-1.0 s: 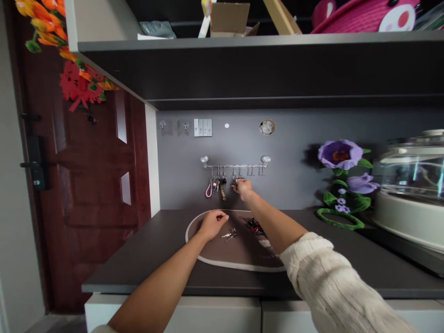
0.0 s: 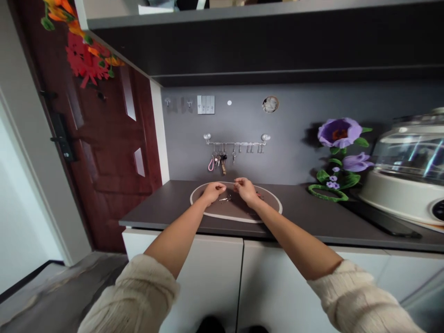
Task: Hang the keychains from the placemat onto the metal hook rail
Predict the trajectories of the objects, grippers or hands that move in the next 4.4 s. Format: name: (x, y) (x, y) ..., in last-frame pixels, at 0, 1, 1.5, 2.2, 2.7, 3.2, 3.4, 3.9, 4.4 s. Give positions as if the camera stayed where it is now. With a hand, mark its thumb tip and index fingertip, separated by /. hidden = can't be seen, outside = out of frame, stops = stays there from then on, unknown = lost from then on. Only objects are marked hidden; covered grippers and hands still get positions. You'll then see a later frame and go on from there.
small bunch of silver keys: (225, 198) (227, 198) (226, 196) (226, 191) (230, 190) (238, 171) (240, 160) stops
right hand: (236, 184)/(235, 181) (234, 194)/(231, 192) (230, 190)/(228, 189) (228, 185)/(230, 186) (232, 184)/(234, 186) (242, 166)/(243, 167) (245, 156)/(245, 156) (242, 153)/(242, 152) (242, 156)/(242, 156)

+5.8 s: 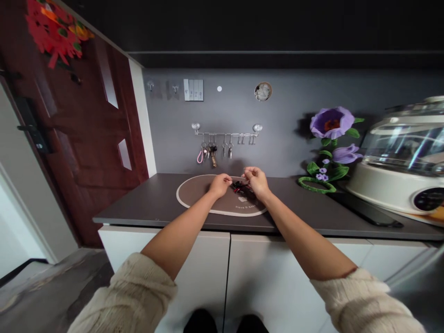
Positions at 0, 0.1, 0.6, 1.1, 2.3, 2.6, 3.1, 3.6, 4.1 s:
keys with bright red strap: (239, 190) (239, 190) (240, 191) (238, 190) (233, 183) (232, 181) (234, 182) (235, 182) (237, 182)
left hand: (231, 182)/(233, 181) (232, 184)/(234, 184) (238, 190)/(237, 191) (235, 188)/(236, 189) (228, 175)/(229, 176) (229, 173)/(229, 173) (233, 172)/(232, 174) (235, 173)/(233, 175) (231, 175)/(231, 177)
right hand: (245, 170)/(244, 169) (244, 172)/(243, 170) (243, 176)/(242, 174) (244, 176)/(241, 174) (239, 177)/(237, 176) (237, 176)/(236, 175) (236, 175)/(235, 176) (237, 174)/(236, 176) (241, 171)/(239, 175)

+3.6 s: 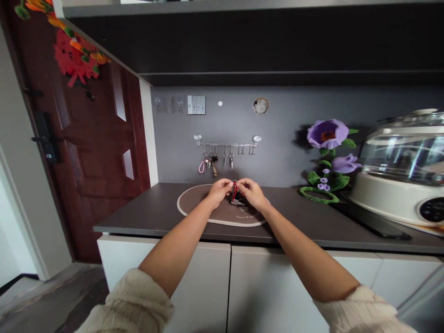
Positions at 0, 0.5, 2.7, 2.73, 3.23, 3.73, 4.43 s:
keys with bright red strap: (235, 191) (238, 191) hidden hidden (238, 164) stops
left hand: (235, 183)/(233, 185) (231, 184)/(231, 186) (227, 185)/(228, 187) (227, 185)/(228, 186) (228, 190)/(231, 190) (229, 200)/(233, 198) (227, 192)/(230, 192)

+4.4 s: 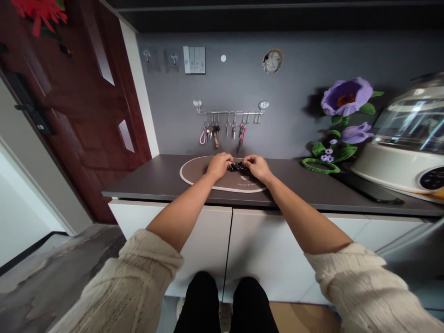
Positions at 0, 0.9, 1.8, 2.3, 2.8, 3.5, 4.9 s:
black keys with dark strap: (236, 166) (237, 164) (239, 162) (246, 158) (258, 141) (255, 130) (249, 134)
right hand: (243, 163)/(243, 162) (239, 160)/(239, 160) (242, 156)/(243, 159) (248, 149)/(248, 154) (262, 128)/(261, 134) (257, 122)/(256, 122) (254, 127)/(252, 129)

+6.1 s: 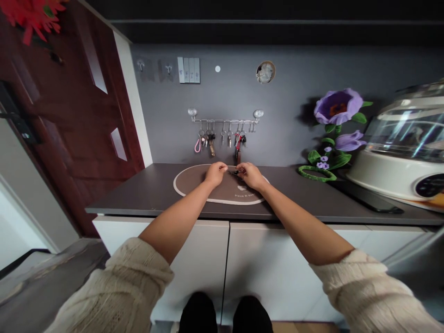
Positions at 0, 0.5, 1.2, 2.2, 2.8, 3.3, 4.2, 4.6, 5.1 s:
key bunch with black-headed key: (234, 172) (233, 171) (235, 172) (233, 166) (230, 167) (231, 168) (243, 157) (251, 142) (250, 139)
left hand: (227, 168)/(229, 169) (226, 170)/(229, 169) (228, 172)/(231, 169) (227, 163)/(228, 164) (225, 159)/(226, 159) (231, 160)/(231, 160) (229, 166)/(231, 168) stops
right hand: (240, 175)/(235, 170) (238, 170)/(234, 171) (241, 160)/(241, 161) (244, 156)/(245, 157) (237, 166)/(237, 164) (234, 164)/(234, 164) (246, 152)/(247, 155) (255, 137)/(256, 136) (253, 132)/(253, 131)

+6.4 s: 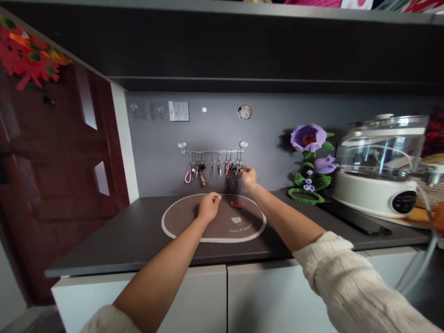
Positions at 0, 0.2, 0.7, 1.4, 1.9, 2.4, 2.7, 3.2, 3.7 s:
slim reddish keychain: (238, 206) (238, 206) (233, 203) (232, 202) (235, 200) (237, 196) (240, 193) (248, 173) (246, 163)
right hand: (240, 170)/(243, 168) (237, 178)/(237, 176) (232, 203)/(232, 204) (231, 203)/(231, 203) (232, 196)/(232, 198) (236, 186)/(237, 191) (240, 184)/(240, 187) (247, 165)/(248, 168) (246, 158)/(246, 159)

